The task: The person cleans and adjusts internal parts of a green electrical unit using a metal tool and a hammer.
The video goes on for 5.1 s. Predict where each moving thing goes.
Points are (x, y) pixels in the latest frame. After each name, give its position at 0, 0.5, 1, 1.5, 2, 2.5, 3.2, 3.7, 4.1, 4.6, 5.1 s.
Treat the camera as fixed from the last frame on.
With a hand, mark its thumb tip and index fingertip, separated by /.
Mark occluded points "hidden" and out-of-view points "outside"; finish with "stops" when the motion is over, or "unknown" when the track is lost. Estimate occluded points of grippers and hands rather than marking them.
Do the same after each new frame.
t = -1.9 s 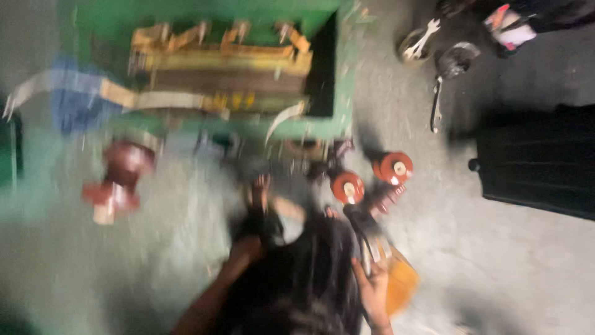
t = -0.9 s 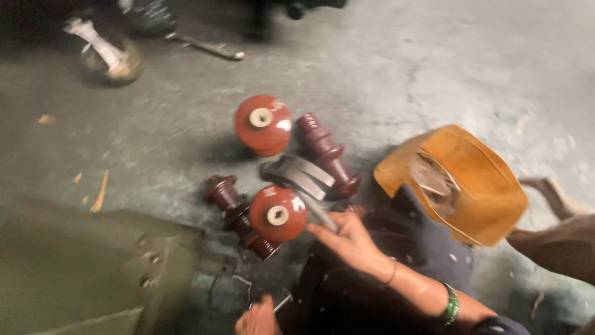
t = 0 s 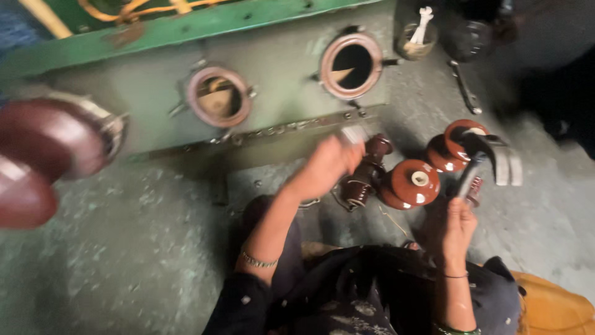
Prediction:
steel claw hammer: (470, 181) (453, 185) (438, 166) (403, 38) outside outside outside (129, 28) (211, 24) (187, 34) (142, 76)
flat steel chisel: (346, 147) (258, 47) (278, 55) (282, 41) (292, 43) (303, 38) (312, 48) (314, 56) (316, 62) (309, 63) (302, 63)
left hand: (356, 152)/(361, 157) (267, 39)/(268, 33) (276, 44)/(274, 41) (295, 40)/(301, 35) (302, 48)/(307, 40) (316, 42)/(317, 33) (325, 48)/(324, 41) (342, 58)/(339, 51) (332, 56)/(327, 53) (336, 56)/(330, 52) (339, 58)/(333, 52)
right hand: (453, 199)/(443, 216) (446, 208)/(433, 220) (432, 188)/(421, 204) (408, 93)/(421, 89) outside (193, 11)/outside (262, 8)/outside (216, 26)/outside (235, 29)/outside (223, 40)/(232, 0) (218, 57)/(229, 28)

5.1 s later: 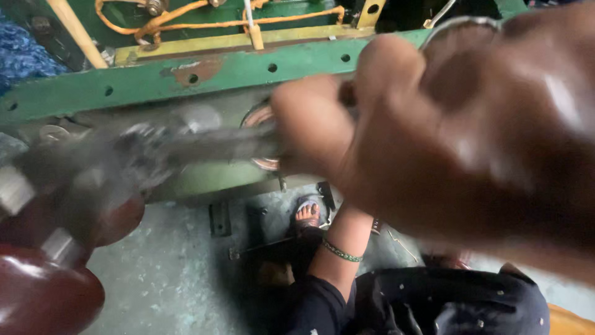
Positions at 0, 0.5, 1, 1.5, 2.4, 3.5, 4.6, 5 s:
steel claw hammer: (242, 142) (295, 129) (355, 92) (304, 116) outside outside (459, 282) (512, 255)
flat steel chisel: (343, 97) (336, 97) (366, 105) (375, 134) (405, 228) (381, 190) (550, 173) (542, 88)
left hand: (390, 98)/(381, 91) (390, 101)/(379, 93) (391, 100)/(378, 92) (394, 102)/(379, 94) (416, 201)/(416, 198) (379, 208)/(379, 206) (494, 165)/(552, 165) (523, 95)/(551, 88)
right hand: (370, 132)/(394, 97) (362, 142)/(390, 96) (378, 119)/(409, 67) (378, 142)/(404, 93) outside (387, 331)/(390, 321) (449, 300)/(454, 276) (495, 268)/(500, 249)

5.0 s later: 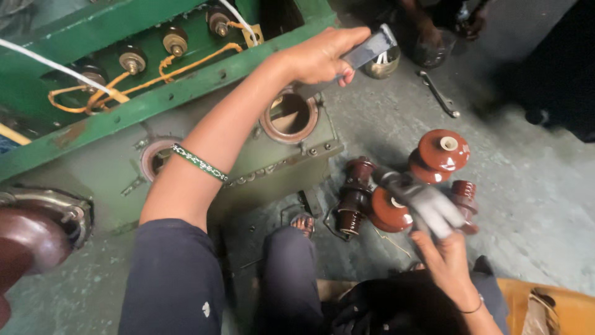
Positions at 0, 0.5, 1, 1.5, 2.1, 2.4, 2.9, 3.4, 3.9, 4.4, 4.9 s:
steel claw hammer: (428, 219) (457, 177) (480, 133) (482, 58) (440, 39) (443, 31) (482, 77) (485, 78) (447, 46) (484, 72) (430, 41)
left hand: (348, 68)/(364, 53) (347, 67)/(361, 51) (359, 71)/(359, 57) (369, 67)/(352, 58) (362, 64)/(345, 56) (362, 65)/(346, 57) (363, 65)/(348, 58) (365, 61)/(349, 54) (362, 60)/(348, 49) (359, 61)/(344, 53) (357, 63)/(341, 56)
right hand: (412, 236)/(415, 215) (447, 189)/(445, 186) (476, 143)/(467, 154) (480, 60)/(467, 75) (451, 28)/(447, 55) (453, 14)/(449, 53) outside/(471, 34) (468, 4)/(461, 38) (441, 20)/(440, 50) (449, 19)/(449, 48) (426, 31)/(429, 59)

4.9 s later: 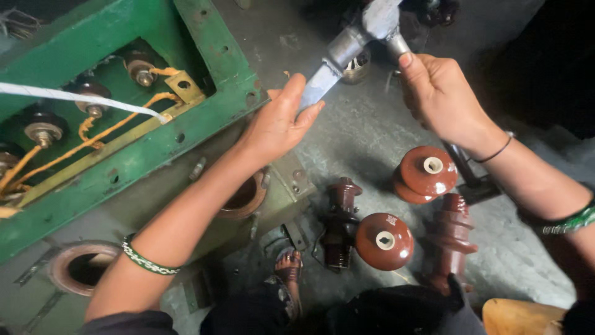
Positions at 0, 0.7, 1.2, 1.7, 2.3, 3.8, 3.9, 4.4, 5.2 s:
steel claw hammer: (413, 70) (430, 55) (465, 100) (434, 58) (418, 57) (502, 125) (528, 162) outside outside
flat steel chisel: (311, 91) (313, 84) (314, 91) (302, 90) (308, 88) (310, 87) (311, 87) (307, 116) (244, 257)
left hand: (319, 104)/(297, 97) (327, 100)/(305, 90) (322, 106)/(299, 98) (315, 103)/(295, 94) (319, 100)/(298, 92) (319, 100)/(299, 91) (321, 100)/(300, 91) (320, 130)/(303, 121) (257, 268)/(261, 245)
right hand: (405, 59)/(414, 93) (427, 29)/(426, 75) (481, 1)/(458, 59) (425, 49)/(426, 82) (420, 37)/(421, 84) (516, 102)/(490, 152) (551, 149)/(509, 189) outside/(594, 330) outside

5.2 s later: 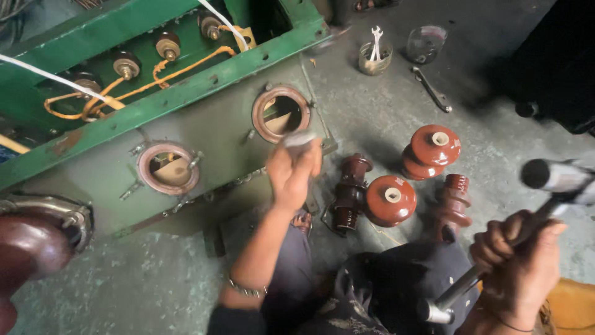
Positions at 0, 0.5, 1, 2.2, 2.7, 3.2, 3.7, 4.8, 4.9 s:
steel claw hammer: (530, 228) (424, 236) (499, 252) (474, 206) (413, 184) (443, 195) (425, 191) (432, 199) (407, 193)
flat steel chisel: (299, 145) (310, 190) (341, 157) (349, 135) (352, 133) (349, 135) (345, 139) (348, 141) (348, 135)
left hand: (308, 151)/(310, 141) (317, 198)/(319, 192) (379, 175)/(371, 170) (372, 138)/(372, 137) (374, 133)/(371, 136) (370, 134)/(367, 137) (366, 134)/(363, 137) stops
right hand: (572, 226)/(516, 249) (432, 232)/(417, 252) (512, 250)/(481, 274) (481, 202)/(460, 205) (429, 183)/(416, 192) (437, 186)/(420, 192) (429, 185)/(416, 192) (434, 189)/(418, 197) (429, 187)/(415, 196)

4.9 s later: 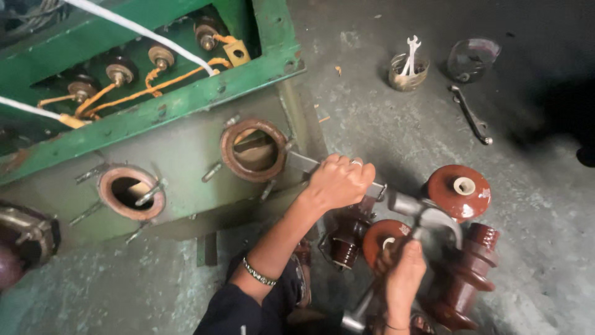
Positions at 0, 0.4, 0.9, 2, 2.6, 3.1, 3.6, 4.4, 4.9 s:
steel claw hammer: (406, 247) (444, 257) (407, 252) (438, 287) (364, 278) (389, 287) (358, 271) (381, 276) (391, 283)
flat steel chisel: (336, 172) (338, 177) (336, 181) (326, 186) (323, 187) stops
left hand: (360, 178)/(355, 182) (359, 178)/(356, 181) (359, 181)/(354, 184) (339, 206)/(341, 202) (338, 201)/(339, 198) (337, 200)/(338, 196) (337, 202)/(337, 198) (332, 195)/(333, 191) (331, 196)/(332, 191)
right hand: (434, 245)/(416, 251) (440, 252)/(426, 254) (433, 248)/(416, 253) (462, 280)/(430, 283) (398, 282)/(375, 279) (401, 278)/(376, 278) (388, 270)/(364, 271) (406, 268)/(378, 270) (400, 272)/(373, 270)

